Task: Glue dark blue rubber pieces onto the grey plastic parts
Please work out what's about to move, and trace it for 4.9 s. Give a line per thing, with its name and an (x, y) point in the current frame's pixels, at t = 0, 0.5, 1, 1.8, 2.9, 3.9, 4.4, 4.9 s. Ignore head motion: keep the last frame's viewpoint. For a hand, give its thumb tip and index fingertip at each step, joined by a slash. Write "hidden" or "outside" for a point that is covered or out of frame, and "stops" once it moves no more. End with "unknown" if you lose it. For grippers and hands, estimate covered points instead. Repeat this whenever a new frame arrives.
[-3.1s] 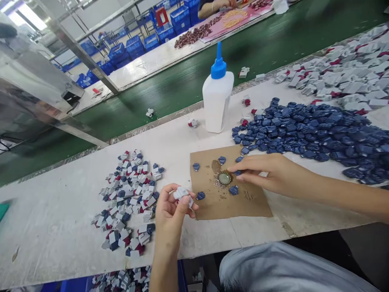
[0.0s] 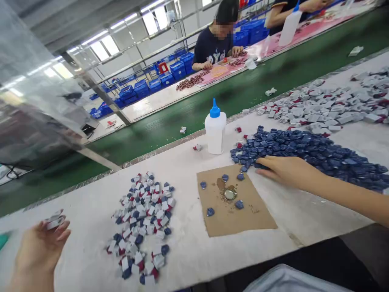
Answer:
grey plastic part: (55, 220) (197, 216) (207, 218) (202, 222) (218, 217) (228, 228) (225, 225) (224, 221)
dark blue rubber piece: hidden hidden (236, 198) hidden (230, 197) (224, 219) stops
left hand: (64, 220)/(64, 213) (197, 217)/(198, 211) (208, 212)/(208, 209) (200, 216)/(199, 213) (215, 215)/(206, 207) (228, 224)/(215, 217) (225, 222)/(216, 221) (226, 219)/(219, 218)

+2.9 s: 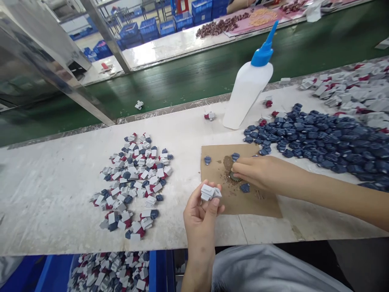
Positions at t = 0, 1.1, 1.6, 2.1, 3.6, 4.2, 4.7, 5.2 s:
grey plastic part: (210, 192) (220, 203) (218, 201) (217, 197) (222, 202) (194, 193) hidden hidden
dark blue rubber piece: (234, 177) (232, 202) (232, 199) (229, 202) (238, 202) hidden hidden hidden
left hand: (219, 193)/(207, 183) (236, 208)/(219, 196) (232, 205)/(218, 199) (231, 200)/(220, 197) (239, 204)/(226, 196) (195, 202)/(192, 189) (53, 121)/(54, 123) (47, 116)/(41, 117)
right hand: (238, 172)/(242, 178) (231, 205)/(235, 205) (230, 202)/(237, 202) (224, 200)/(234, 203) (214, 138)/(199, 181) (173, 156)/(171, 191) (172, 142)/(170, 147) (142, 110)/(140, 110)

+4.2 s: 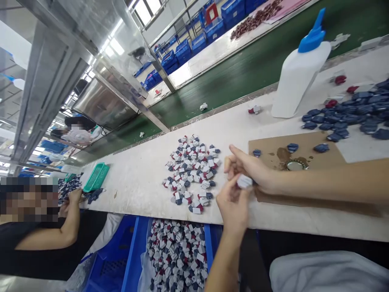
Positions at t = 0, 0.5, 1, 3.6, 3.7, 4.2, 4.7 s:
grey plastic part: (142, 135) (142, 135) hidden (236, 188) (237, 187) (244, 187) (264, 187)
dark blue rubber piece: hidden hidden hidden (381, 147) (380, 149) (326, 156) (294, 163)
left hand: (248, 183)/(244, 173) (140, 132)/(140, 133) (132, 131)/(129, 132) (245, 178)/(236, 174) (246, 178)/(237, 174) (251, 178)/(241, 172) (274, 177)/(263, 178)
right hand: (225, 143)/(225, 172) (219, 137)/(217, 142) (189, 116)/(187, 116) (386, 151)/(376, 157) (386, 155)/(371, 159) (323, 152)/(320, 159) (296, 161)/(308, 167)

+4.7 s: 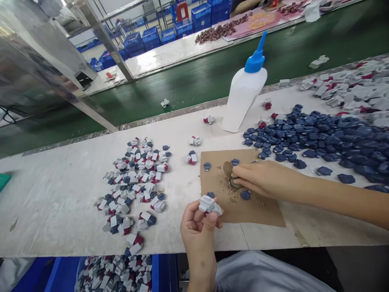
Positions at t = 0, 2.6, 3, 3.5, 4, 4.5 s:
grey plastic part: (165, 103) (168, 189) (201, 200) (210, 206) (224, 217) (228, 221)
dark blue rubber piece: hidden hidden hidden (237, 182) (237, 209) (240, 220)
left hand: (216, 206)/(207, 202) (168, 182)/(156, 184) (207, 202)/(198, 197) (220, 208)/(209, 202) (240, 221)/(227, 214) (240, 224)/(227, 220)

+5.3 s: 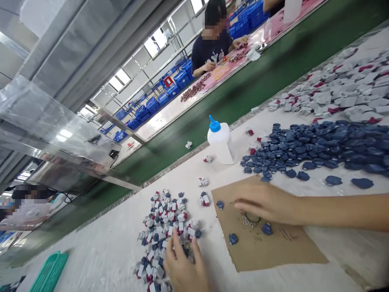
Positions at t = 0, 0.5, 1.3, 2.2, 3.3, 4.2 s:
grey plastic part: (188, 144) (183, 148) (193, 228) (225, 246) (228, 251) (242, 264)
dark blue rubber piece: hidden hidden hidden (279, 177) (253, 221) (250, 251)
left hand: (194, 238)/(180, 230) (186, 144)/(182, 142) (198, 224)/(195, 216) (231, 248)/(225, 242) (234, 253)/(230, 246) (253, 267)/(241, 259)
right hand: (239, 205)/(240, 210) (272, 178)/(270, 175) (272, 170)/(258, 181) (276, 179)/(272, 182) (255, 220)/(247, 221) (251, 257)/(252, 249)

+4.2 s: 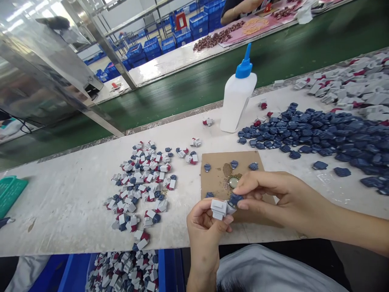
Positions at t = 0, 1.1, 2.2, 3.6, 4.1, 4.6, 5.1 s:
grey plastic part: (196, 142) (196, 142) (205, 173) (215, 202) hidden hidden hidden
dark blue rubber piece: hidden (287, 147) (235, 182) (224, 205) hidden hidden hidden
left hand: (234, 211)/(221, 204) (166, 188)/(144, 177) (211, 177)/(203, 165) (226, 206)/(213, 201) unknown
right hand: (237, 203)/(235, 198) (290, 149)/(284, 147) (243, 180)/(236, 182) (220, 204)/(230, 201) unknown

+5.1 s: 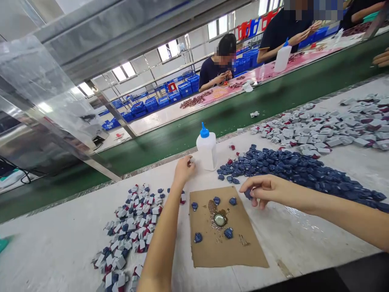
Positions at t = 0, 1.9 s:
grey plastic part: (190, 161) (194, 244)
left hand: (195, 160)/(195, 158) (196, 240)/(192, 237)

